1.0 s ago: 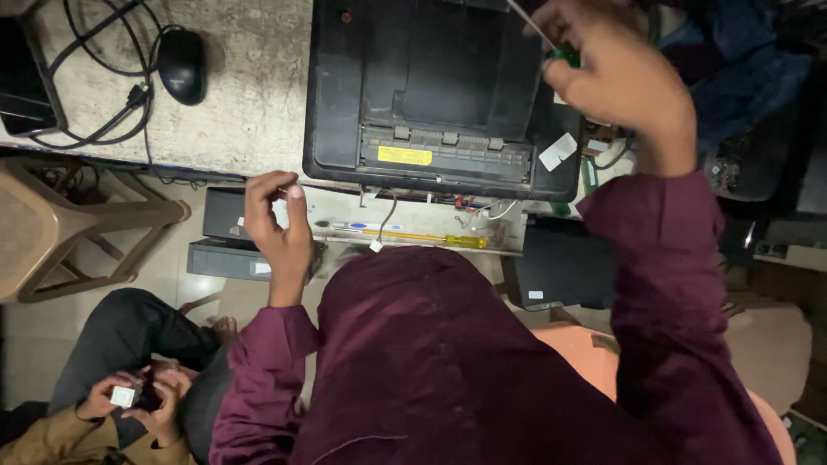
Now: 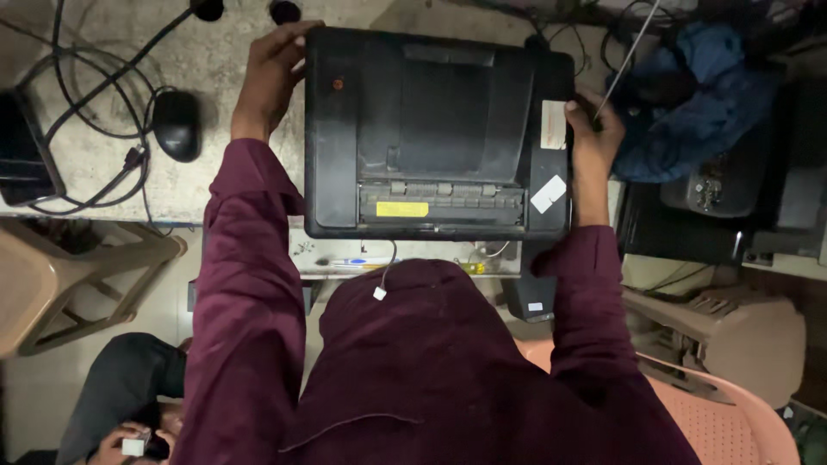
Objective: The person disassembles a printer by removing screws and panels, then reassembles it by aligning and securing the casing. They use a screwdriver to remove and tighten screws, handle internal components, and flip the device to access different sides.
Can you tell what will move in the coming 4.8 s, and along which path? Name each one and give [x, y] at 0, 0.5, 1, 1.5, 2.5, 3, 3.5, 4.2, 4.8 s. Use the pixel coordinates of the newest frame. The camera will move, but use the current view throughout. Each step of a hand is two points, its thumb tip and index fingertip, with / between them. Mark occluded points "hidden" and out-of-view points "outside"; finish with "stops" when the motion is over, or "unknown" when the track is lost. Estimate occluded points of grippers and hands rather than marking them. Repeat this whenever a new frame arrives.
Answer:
black printer: [437, 136] [418, 135] [409, 139] [404, 153] [410, 130] [387, 150] [384, 140] [388, 144] [390, 136]
long green-handled screwdriver: [618, 80] [595, 75] [582, 72] [559, 68] [582, 122] [564, 167] [578, 197] [632, 150] [602, 164]
black printer cover panel: [437, 41] [424, 39] [413, 43] [398, 21] [416, 42] stops
left hand: [299, 45]/[313, 27] [281, 30]/[300, 30] [267, 35]/[293, 31] outside/[290, 2] [308, 149]/[280, 108] [287, 146]/[255, 109] [502, 95]/[509, 70] [512, 91]/[506, 79] [518, 85]/[508, 77]
right hand: [570, 109]/[578, 95] [550, 101]/[568, 73] [539, 102]/[565, 64] [531, 109]/[557, 54] [545, 143]/[555, 120] [554, 205]/[548, 188] [602, 233]/[601, 219] [671, 157]/[661, 160] [637, 175]/[645, 186]

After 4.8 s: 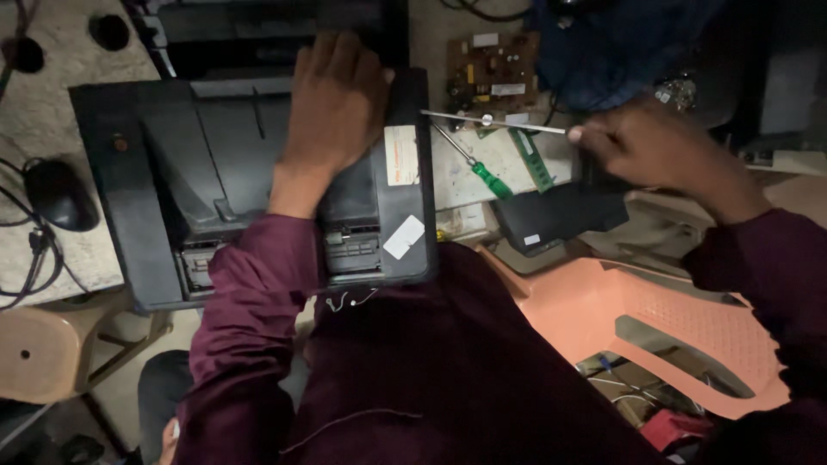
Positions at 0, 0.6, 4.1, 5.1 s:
long green-handled screwdriver: [536, 128] [529, 126] [556, 220] [477, 236]
right hand: [578, 137]/[595, 143] [581, 143]/[583, 145] [555, 257]/[563, 269] [469, 282]/[464, 271]

